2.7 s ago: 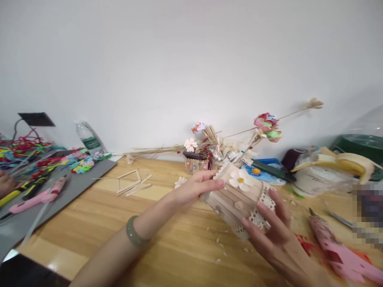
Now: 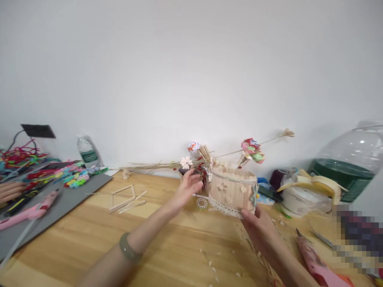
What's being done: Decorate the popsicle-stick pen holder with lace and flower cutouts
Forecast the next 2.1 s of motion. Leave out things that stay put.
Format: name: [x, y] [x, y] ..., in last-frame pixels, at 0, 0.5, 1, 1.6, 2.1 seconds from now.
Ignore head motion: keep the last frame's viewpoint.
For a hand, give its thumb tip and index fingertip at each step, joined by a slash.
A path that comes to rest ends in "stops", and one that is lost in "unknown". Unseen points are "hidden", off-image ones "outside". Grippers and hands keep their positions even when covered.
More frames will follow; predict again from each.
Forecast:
popsicle-stick pen holder with lace trim: [232, 190] [227, 194] [221, 190] [221, 214] [221, 217]
left hand: [203, 181]/[199, 169] [218, 207]/[218, 193] [224, 208]/[202, 187] [200, 211]/[198, 203] [213, 219]/[215, 193]
right hand: [241, 206]/[235, 188] [243, 208]/[225, 192] [220, 222]/[244, 183] [229, 233]/[231, 194] [233, 236]/[233, 194]

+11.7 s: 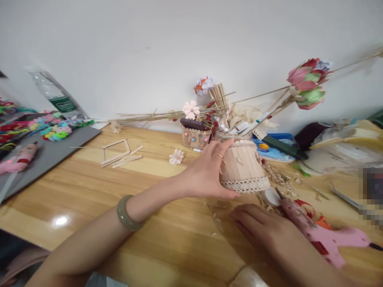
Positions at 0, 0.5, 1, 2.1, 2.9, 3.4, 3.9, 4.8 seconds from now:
small beige petal piece: hidden hidden [277, 182] [255, 170] [250, 169] [248, 170] [248, 172] [244, 167]
left hand: [241, 201]/[236, 140] [238, 197]/[231, 140] [238, 200]/[233, 141] [239, 201]/[235, 142] [239, 199]/[236, 142] [239, 200]/[237, 142] [239, 198]/[237, 142] [237, 194]/[231, 141]
right hand: [244, 220]/[224, 222] [224, 212]/[214, 210] [288, 186]/[280, 187] [281, 176]/[255, 176] [262, 183]/[254, 175] [258, 184]/[250, 175] unknown

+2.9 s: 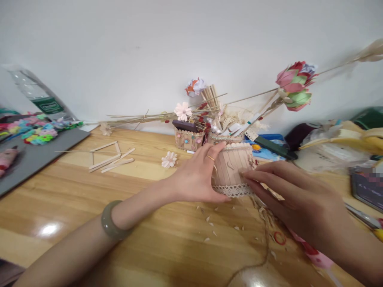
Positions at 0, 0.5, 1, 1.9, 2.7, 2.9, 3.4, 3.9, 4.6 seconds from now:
small beige petal piece: hidden hidden hidden hidden [259, 181] [249, 173] [240, 170] [249, 165] [241, 173]

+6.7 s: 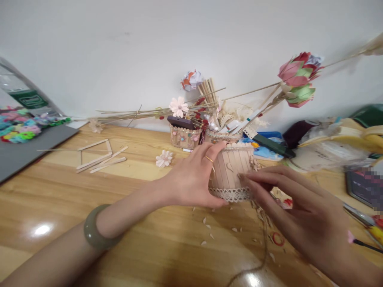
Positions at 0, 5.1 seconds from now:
pink hot glue gun: [350, 237] outside
right hand: [252, 184]/[247, 179] [316, 247]/[305, 232]

